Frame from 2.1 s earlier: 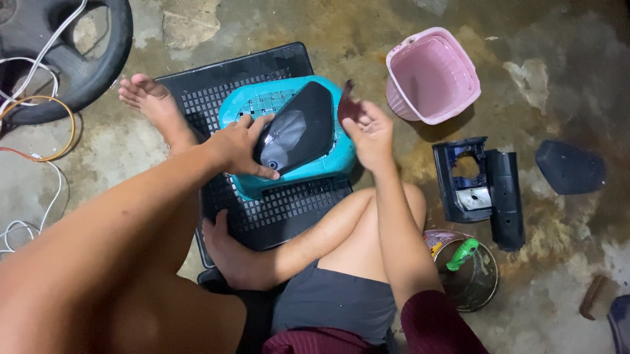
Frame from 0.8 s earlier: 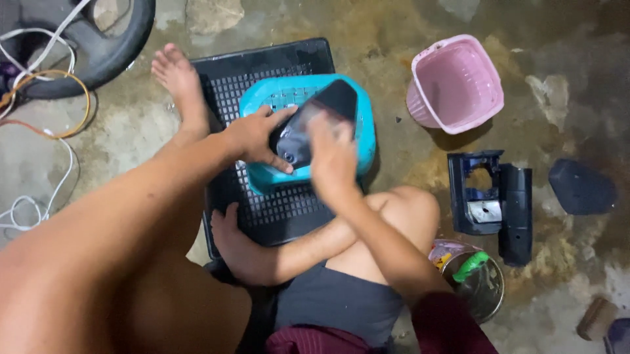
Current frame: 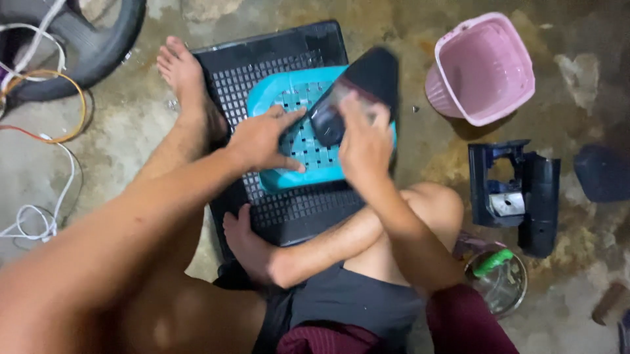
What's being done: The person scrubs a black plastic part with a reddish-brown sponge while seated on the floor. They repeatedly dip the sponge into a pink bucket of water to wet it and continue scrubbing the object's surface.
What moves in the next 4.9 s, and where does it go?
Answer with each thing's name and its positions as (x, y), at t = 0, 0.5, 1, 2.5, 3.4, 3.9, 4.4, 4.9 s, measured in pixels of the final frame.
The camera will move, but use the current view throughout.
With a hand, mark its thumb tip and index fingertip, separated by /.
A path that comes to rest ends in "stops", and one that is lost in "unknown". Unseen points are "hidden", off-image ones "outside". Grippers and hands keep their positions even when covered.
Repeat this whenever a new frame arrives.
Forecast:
reddish-brown sanding sponge: (357, 102) (335, 132) (337, 135) (332, 130) (335, 128) (351, 113) (377, 96) (361, 119)
black plastic cover panel: (358, 95) (358, 99) (350, 132) (348, 130) (350, 123) (347, 125) (343, 129) (345, 123)
left hand: (300, 172)/(305, 109) (330, 159)/(311, 99) (315, 183)/(304, 125) (312, 176)/(313, 120) (315, 173)/(306, 117) (313, 173)/(313, 114) stops
right hand: (353, 126)/(342, 101) (332, 152)/(322, 132) (336, 157)/(325, 139) (327, 154)/(318, 131) (325, 152)/(322, 128) (333, 140)/(333, 115) (357, 119)/(364, 96) (331, 147)/(340, 118)

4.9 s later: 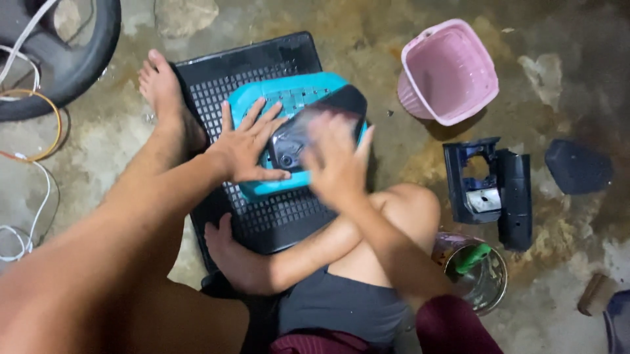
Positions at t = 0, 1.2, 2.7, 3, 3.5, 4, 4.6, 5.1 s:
reddish-brown sanding sponge: (333, 123) (333, 115) (335, 124) (337, 118) (323, 133) (358, 100) (312, 126) (355, 93)
right hand: (306, 152)/(312, 123) (304, 141)/(313, 114) (296, 154)/(320, 122) (299, 148)/(324, 117) (281, 174)/(303, 137) (328, 118)/(345, 99) (282, 154)/(297, 126) (327, 109)/(341, 93)

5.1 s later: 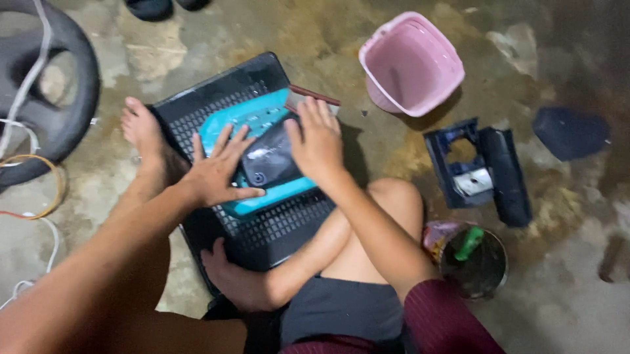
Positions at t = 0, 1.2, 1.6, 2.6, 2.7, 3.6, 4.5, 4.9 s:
reddish-brown sanding sponge: (312, 102) (278, 152) (298, 139) (296, 119) (309, 113) (280, 141) (369, 102) (372, 106)
right hand: (288, 123)/(300, 105) (258, 194)/(263, 156) (258, 184)/(289, 139) (276, 148)/(290, 123) (281, 142)/(299, 115) (266, 176)/(265, 150) (357, 96)/(370, 91) (367, 92)/(375, 93)

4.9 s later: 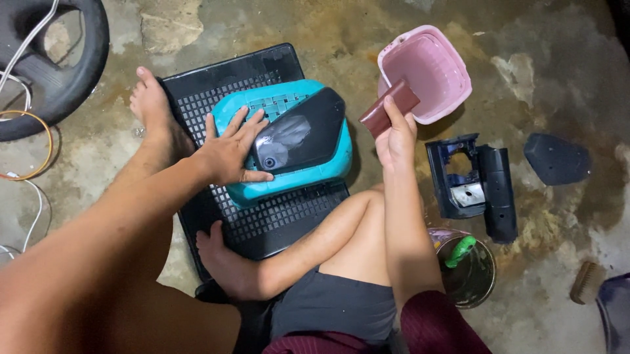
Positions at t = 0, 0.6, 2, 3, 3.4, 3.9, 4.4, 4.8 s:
reddish-brown sanding sponge: (390, 108) (375, 105) (338, 103) (290, 134) (290, 137) (318, 103) (304, 122) (300, 129)
right hand: (388, 93)/(394, 96) (375, 101)/(381, 88) (309, 130)/(326, 106) (263, 172)/(276, 139) (259, 175)/(275, 140) (292, 130)/(306, 105) (274, 152)/(286, 124) (268, 165)/(283, 131)

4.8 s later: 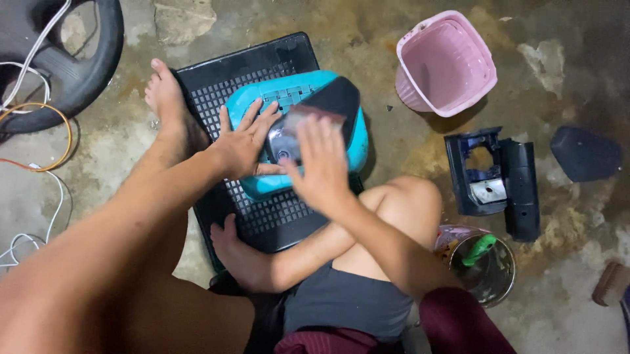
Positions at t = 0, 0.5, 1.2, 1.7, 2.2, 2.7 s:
reddish-brown sanding sponge: (315, 122) (312, 127) (309, 139) (329, 113) (347, 93) (313, 123)
right hand: (282, 159)/(298, 124) (280, 164)/(296, 131) (269, 183)/(295, 140) (283, 153)/(313, 114) (304, 119)/(334, 93) (270, 163)/(296, 125)

